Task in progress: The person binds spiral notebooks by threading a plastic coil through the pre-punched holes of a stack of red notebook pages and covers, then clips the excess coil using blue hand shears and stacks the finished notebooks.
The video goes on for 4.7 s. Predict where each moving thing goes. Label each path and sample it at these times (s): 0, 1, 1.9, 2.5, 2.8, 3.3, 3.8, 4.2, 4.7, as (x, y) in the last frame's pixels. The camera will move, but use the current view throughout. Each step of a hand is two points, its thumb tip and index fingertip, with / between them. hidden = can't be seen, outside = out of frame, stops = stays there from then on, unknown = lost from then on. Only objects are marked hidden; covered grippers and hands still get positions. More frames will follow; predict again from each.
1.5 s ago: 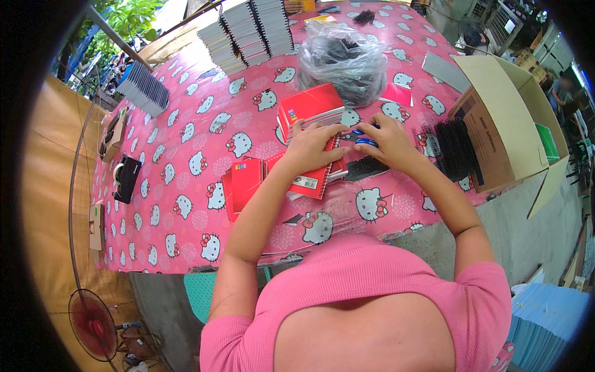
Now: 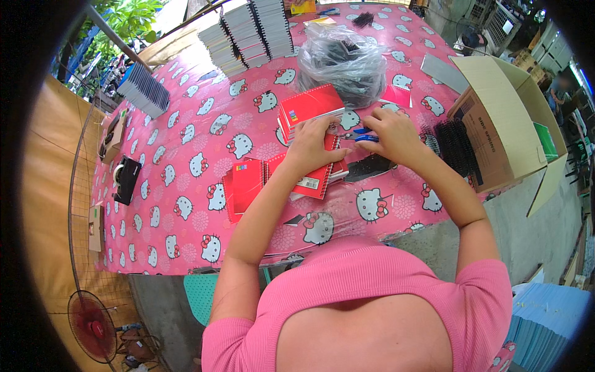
blue hand shears: (363, 135) (379, 171) (382, 166) stops
red spiral notebook: (315, 173) (237, 190) hidden hidden hidden hidden hidden hidden hidden
small stack of red spiral notebooks: (247, 185) (247, 185) (260, 186) (244, 191) (249, 190) (251, 193) (230, 195) (235, 198) (239, 197)
left hand: (345, 152)/(336, 118) (225, 164)/(218, 145) (260, 178)/(230, 169) (237, 202)/(227, 198) (236, 191)/(230, 185) (248, 182)/(244, 174) (229, 211)/(212, 179) (235, 214)/(212, 186) (238, 210)/(219, 185)
right hand: (362, 143)/(367, 124) (374, 160)/(378, 144) (346, 33)/(348, 28) (333, 208)/(319, 191) (267, 226)/(273, 211) (251, 191)/(262, 178) (228, 215)/(237, 181) (232, 215)/(237, 185) (232, 207)/(232, 180)

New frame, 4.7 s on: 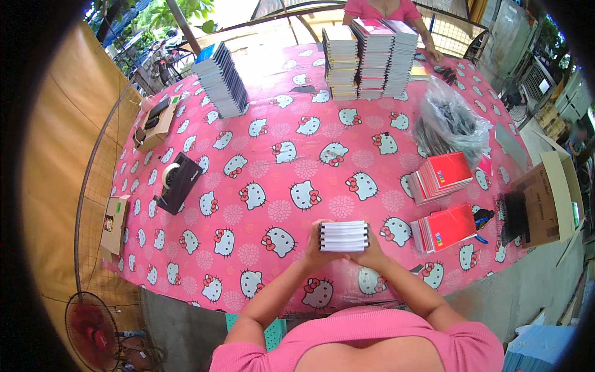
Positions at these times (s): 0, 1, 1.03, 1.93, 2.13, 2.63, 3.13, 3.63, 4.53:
small stack of red spiral notebooks: (343, 237) (299, 95) (298, 94) (310, 95) (310, 95) (310, 95) (306, 90) stops
left hand: (347, 253)/(328, 223) (306, 86)/(290, 93) (303, 86)/(285, 92) (316, 48)/(338, 53) (306, 44)/(323, 53) (299, 35)/(322, 42) (290, 75)/(292, 93) (305, 85)/(301, 93) (312, 104)/(287, 90)
right hand: (341, 249)/(351, 221) (332, 162)/(338, 155) (330, 162)/(337, 155) (328, 159)/(332, 155) stops

